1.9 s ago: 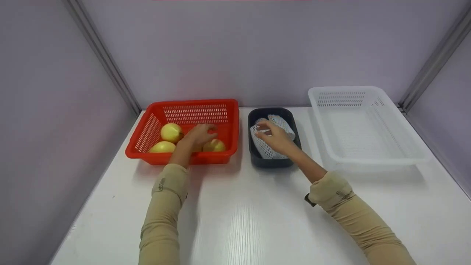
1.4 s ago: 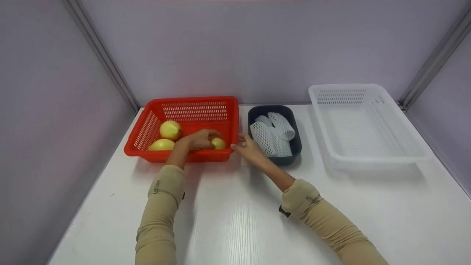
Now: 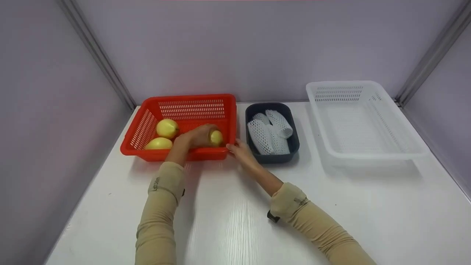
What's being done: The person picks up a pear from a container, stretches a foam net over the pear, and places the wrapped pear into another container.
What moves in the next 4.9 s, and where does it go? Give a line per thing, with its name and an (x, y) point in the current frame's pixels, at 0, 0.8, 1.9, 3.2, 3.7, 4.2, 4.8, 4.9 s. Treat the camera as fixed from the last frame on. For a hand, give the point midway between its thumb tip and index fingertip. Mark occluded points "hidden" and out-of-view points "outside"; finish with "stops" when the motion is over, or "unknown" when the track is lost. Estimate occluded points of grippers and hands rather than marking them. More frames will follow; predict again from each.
yellow pear: (214, 138) (212, 131) (214, 124) (255, 137) (269, 153) (274, 169) (274, 180) (274, 182)
left hand: (218, 139) (214, 132) (214, 120) (251, 133) (262, 151) (266, 167) (271, 180) (271, 182)
right hand: (226, 143) (226, 143) (234, 135) (259, 137) (273, 150) (278, 166) (278, 178) (278, 179)

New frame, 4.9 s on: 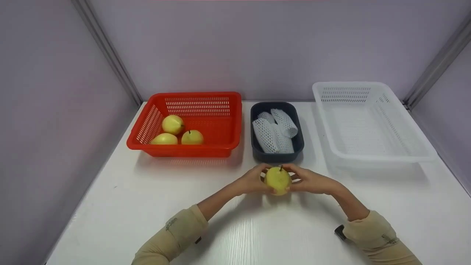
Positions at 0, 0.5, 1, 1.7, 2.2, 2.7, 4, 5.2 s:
yellow pear: (277, 180) (279, 185) (280, 186) (280, 190) stops
white foam net sleeve: (265, 135) (265, 135) (265, 135) (265, 135) (265, 135) (265, 135) (267, 131) (279, 129)
left hand: (274, 180) (274, 186) (275, 187) (276, 191) (275, 178) (254, 148) stops
right hand: (282, 178) (281, 183) (282, 185) (282, 188) (285, 186) (289, 162) (277, 135) (290, 136)

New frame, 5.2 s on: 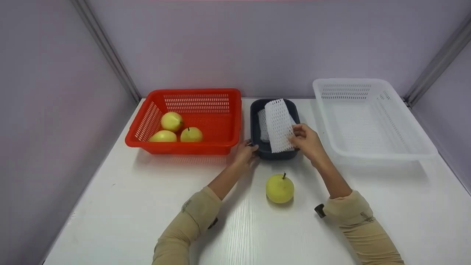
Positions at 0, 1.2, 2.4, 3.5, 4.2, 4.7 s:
white foam net sleeve: (279, 127) (288, 137) (287, 148) (286, 159) (284, 160) (284, 172)
left hand: (254, 143) (270, 155) (272, 165) (279, 169) (267, 167) (265, 176)
right hand: (290, 133) (295, 150) (289, 160) (290, 161) (295, 165) (291, 173)

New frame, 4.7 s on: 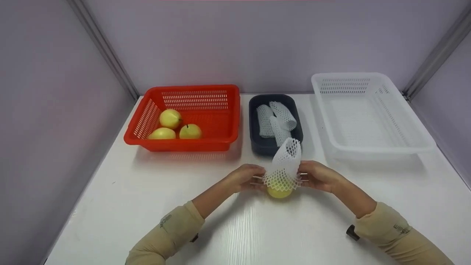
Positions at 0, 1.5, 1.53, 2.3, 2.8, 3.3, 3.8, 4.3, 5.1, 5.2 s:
yellow pear: (280, 185) (279, 185) (279, 185) (280, 185) (280, 186) (279, 185) (280, 182) (283, 145) (286, 123) (286, 123)
white foam net sleeve: (283, 168) (283, 171) (283, 171) (281, 176) (281, 175) (280, 179) (281, 177) (286, 140) (287, 118) (287, 118)
left hand: (264, 172) (276, 177) (276, 178) (271, 186) (274, 179) (272, 187) (271, 181) (270, 143) (270, 124) (270, 125)
right hand: (291, 168) (282, 178) (282, 179) (284, 185) (284, 179) (283, 186) (284, 182) (291, 148) (299, 123) (298, 123)

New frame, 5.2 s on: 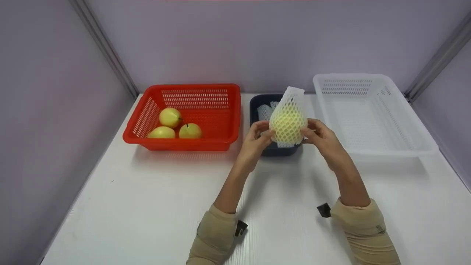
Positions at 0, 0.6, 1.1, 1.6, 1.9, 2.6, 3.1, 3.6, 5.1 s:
yellow pear: (288, 124) (287, 126) (289, 126) (285, 125) (280, 130) (280, 132) (282, 133) (285, 134) (288, 134)
white foam net sleeve: (288, 119) (289, 121) (290, 121) (286, 120) (280, 123) (280, 125) (282, 126) (286, 129) (293, 134)
left hand: (271, 126) (271, 128) (271, 127) (272, 126) (276, 130) (271, 131) (274, 133) (277, 133) (284, 137)
right hand: (299, 124) (298, 128) (298, 128) (301, 127) (299, 129) (300, 129) (301, 127) (299, 129) (294, 137)

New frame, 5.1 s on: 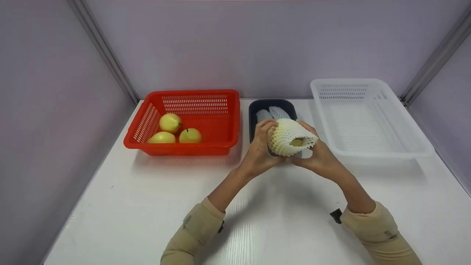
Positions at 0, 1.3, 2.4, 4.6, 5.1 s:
yellow pear: (286, 138) (292, 136) (347, 114) hidden (345, 144)
white foam net sleeve: (291, 138) (293, 134) (354, 111) hidden (350, 141)
left hand: (282, 141) (288, 138) (334, 146) (338, 147) (338, 147)
right hand: (292, 141) (293, 134) (352, 109) unknown

